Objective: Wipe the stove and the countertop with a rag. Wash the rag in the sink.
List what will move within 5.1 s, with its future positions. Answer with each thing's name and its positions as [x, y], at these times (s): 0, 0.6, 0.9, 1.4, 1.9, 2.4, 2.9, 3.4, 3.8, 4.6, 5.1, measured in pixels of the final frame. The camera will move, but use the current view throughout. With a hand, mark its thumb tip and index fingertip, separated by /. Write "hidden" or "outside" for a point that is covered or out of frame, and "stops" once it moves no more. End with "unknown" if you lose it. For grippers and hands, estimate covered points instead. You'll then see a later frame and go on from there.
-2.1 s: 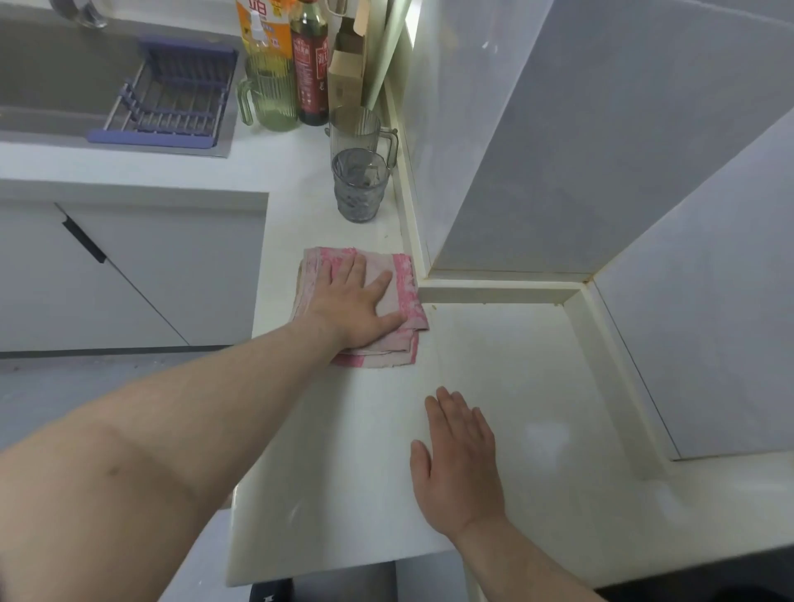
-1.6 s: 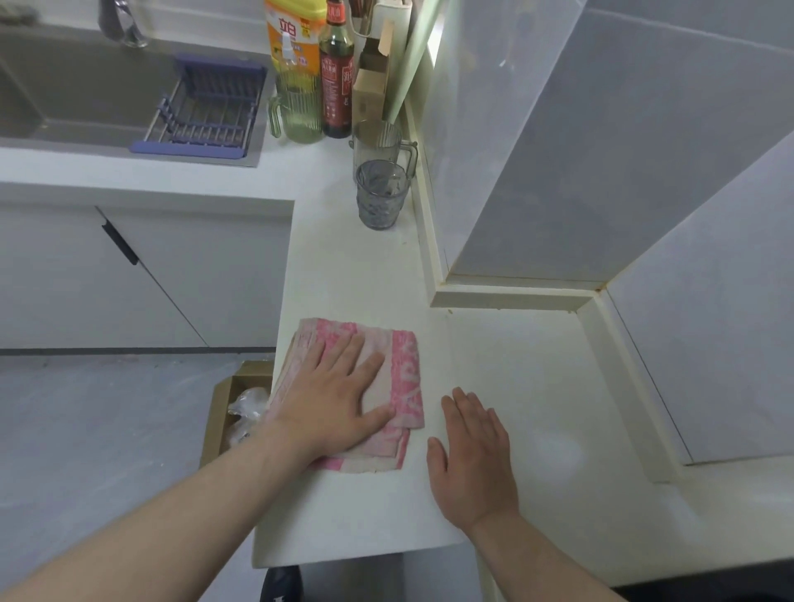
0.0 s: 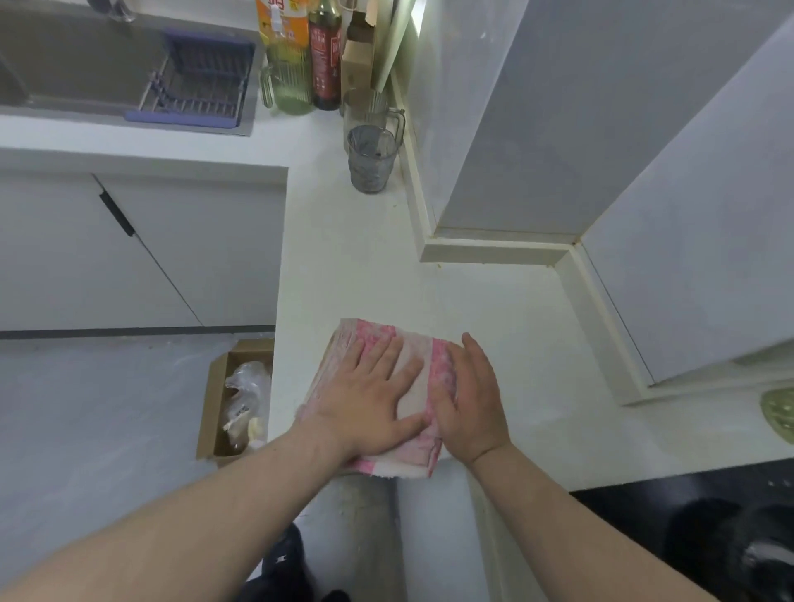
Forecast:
pink and white striped rag: [387, 395] [383, 431] [382, 435] [335, 480] [1, 534] outside hidden outside outside outside outside
left hand: [430, 409]/[421, 349] [351, 492]/[361, 418] [356, 470]/[364, 424] [306, 440]/[346, 468] outside/[155, 416] unknown
right hand: [438, 378]/[446, 347] [386, 474]/[401, 398] [410, 415]/[431, 402] [337, 468]/[333, 490] outside outside unknown

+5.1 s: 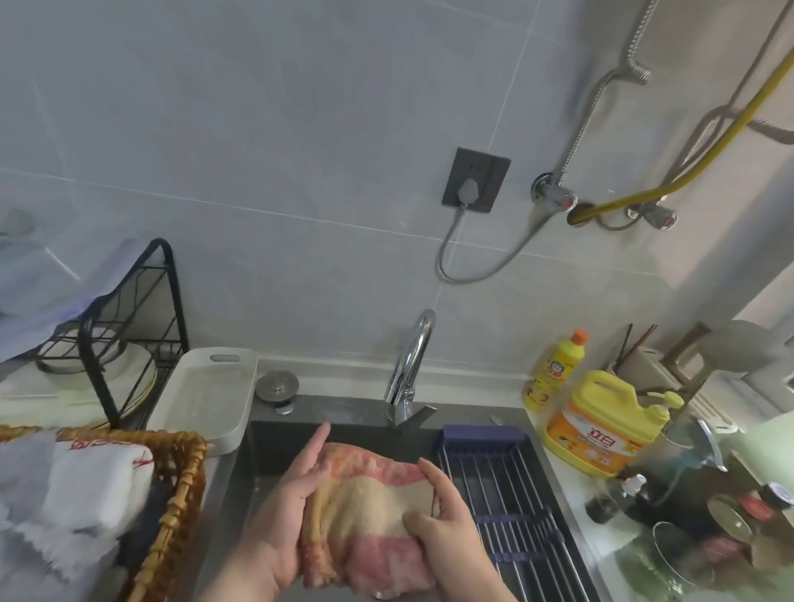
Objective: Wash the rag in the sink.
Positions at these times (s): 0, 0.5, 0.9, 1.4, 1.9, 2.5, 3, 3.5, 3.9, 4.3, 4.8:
pink and white striped rag: [367, 518] [351, 473] [357, 463] [359, 466] [362, 471] [409, 470] [384, 472] [344, 474] [364, 476] [412, 471] [384, 478]
left hand: [328, 462]/[336, 425] [334, 430]/[347, 408] [337, 422]/[351, 404] [335, 425]/[349, 405] [340, 425]/[352, 405] [379, 447]/[383, 432] [352, 437]/[354, 435] [317, 440]/[310, 427] [340, 436]/[336, 430] [395, 436]/[387, 429] [364, 461]/[362, 437]
right hand: [411, 529]/[409, 469] [427, 408]/[431, 383] [437, 408]/[422, 401] [437, 416]/[421, 409] [400, 446]/[374, 474] [435, 463]/[433, 447] [406, 454]/[403, 441] [366, 458]/[361, 440] [385, 450]/[381, 442] [431, 442]/[431, 443] [410, 445]/[404, 443]

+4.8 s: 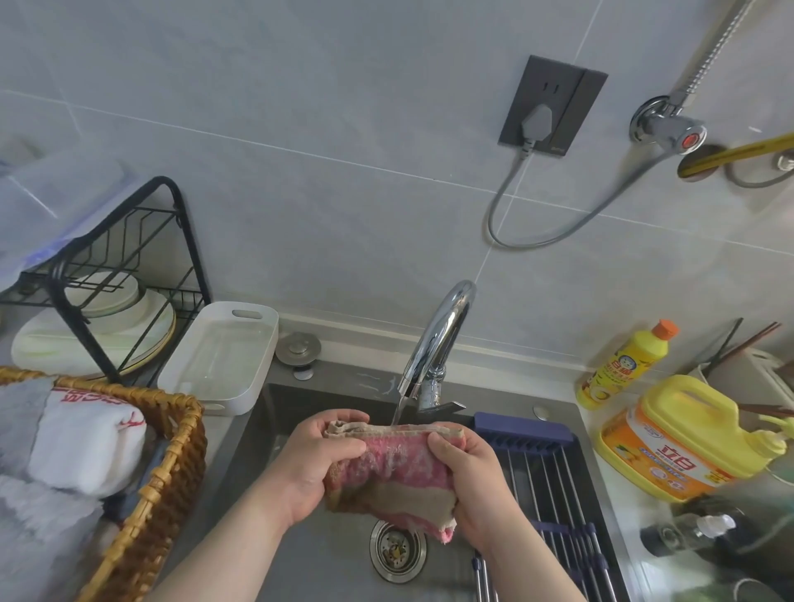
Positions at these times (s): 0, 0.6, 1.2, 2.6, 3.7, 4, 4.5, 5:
pink and white striped rag: [392, 477] [426, 479] [394, 470] [388, 462] [426, 463] [429, 470] [431, 476] [396, 469]
left hand: [368, 456]/[371, 425] [382, 432]/[392, 423] [374, 460]/[367, 451] [362, 411]/[359, 386] [387, 443]/[392, 426] [380, 449]/[392, 430] [398, 458]/[397, 432] [339, 403]/[355, 414]
right hand: [427, 441]/[421, 438] [469, 443]/[456, 442] [405, 431]/[399, 421] [406, 461]/[391, 440] [459, 464]/[443, 439] [465, 474]/[444, 447] [470, 481]/[448, 452] [427, 460]/[413, 446]

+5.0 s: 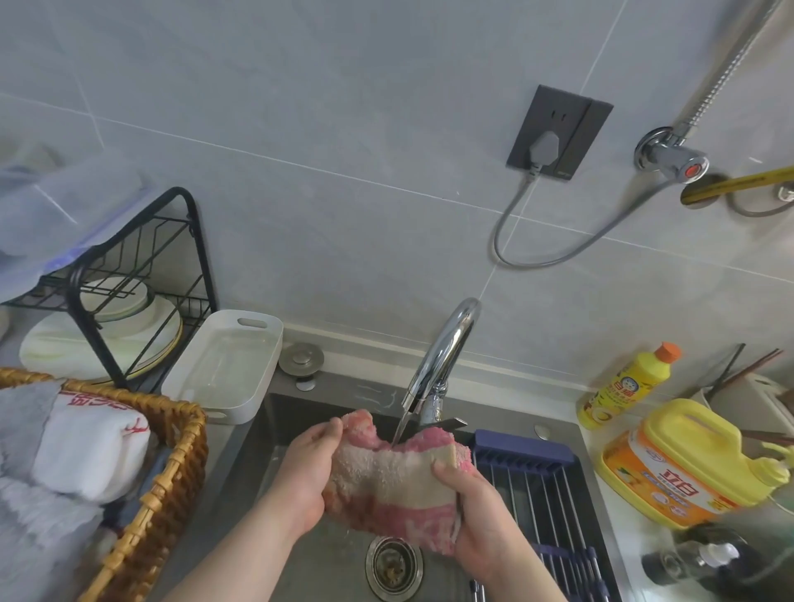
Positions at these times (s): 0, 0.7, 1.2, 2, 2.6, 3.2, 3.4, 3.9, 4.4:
pink and white striped rag: [397, 484] [349, 461] [387, 463] [418, 449] [436, 480] [445, 472] [447, 467] [424, 475] [357, 439]
left hand: [342, 415]/[358, 427] [310, 444]/[308, 414] [354, 459]/[365, 419] [373, 434]/[373, 401] [387, 465]/[393, 430] [390, 460]/[398, 429] [394, 428]/[403, 432] [383, 443]/[376, 434] [323, 441]/[318, 401]
right hand: [429, 477]/[415, 462] [391, 436]/[381, 446] [410, 452]/[405, 435] [433, 443]/[421, 430] [460, 479]/[440, 456] [450, 465]/[435, 459] [458, 470]/[444, 449] [444, 479]/[423, 455] [370, 444]/[369, 426]

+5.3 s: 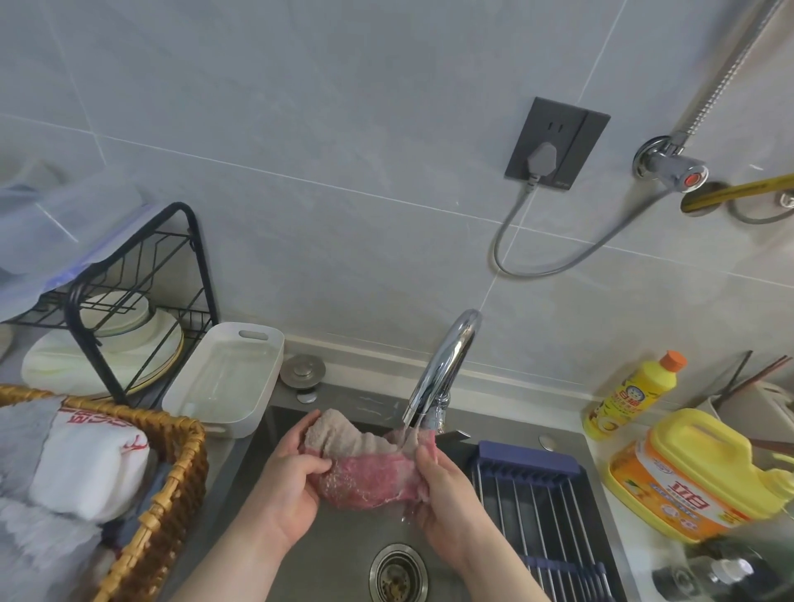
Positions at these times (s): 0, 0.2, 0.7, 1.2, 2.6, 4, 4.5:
pink and white striped rag: [367, 463] [365, 465] [413, 497] [435, 510] [379, 512] [359, 500] [365, 496]
left hand: [330, 472]/[328, 411] [325, 441]/[337, 431] [385, 472]/[383, 452] [404, 442]/[407, 461] [382, 420]/[367, 438] [347, 439]/[339, 466] [362, 469]/[359, 456]
right hand: [412, 453]/[390, 445] [388, 471]/[384, 443] [434, 504]/[425, 481] [460, 519]/[447, 474] [386, 448]/[385, 477] [384, 477]/[373, 462] [393, 447]/[392, 467]

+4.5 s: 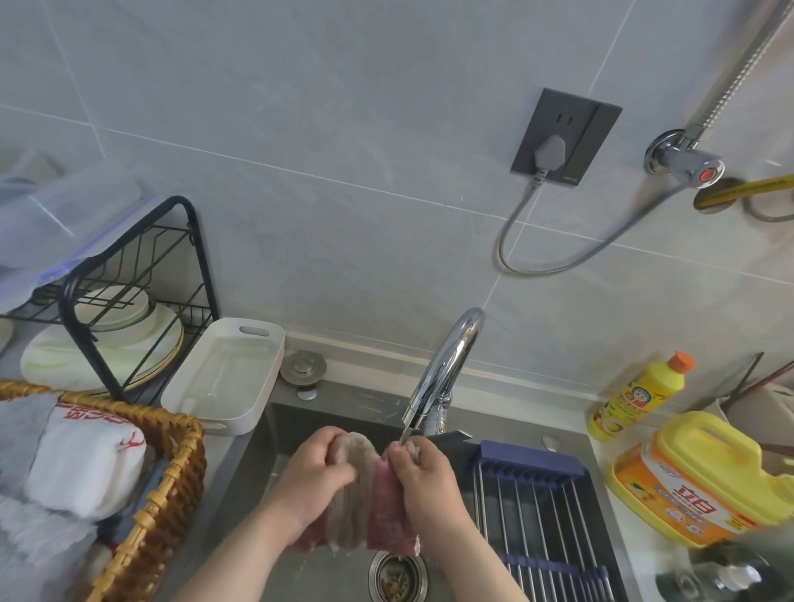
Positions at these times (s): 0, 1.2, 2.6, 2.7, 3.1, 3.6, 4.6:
pink and white striped rag: [363, 496] [359, 489] [364, 493] [360, 499] [372, 517] [399, 549] [482, 565]
left hand: [361, 470]/[358, 456] [330, 442]/[339, 447] [373, 483]/[370, 447] [368, 492]/[369, 453] [361, 490]/[361, 452] [340, 555]/[335, 512] [354, 524]/[434, 518]
right hand: [393, 447]/[392, 467] [405, 430]/[380, 449] [461, 442]/[468, 420] [445, 465]/[448, 452] [412, 517]/[387, 495] [448, 527]/[492, 476] [545, 528]/[449, 536]

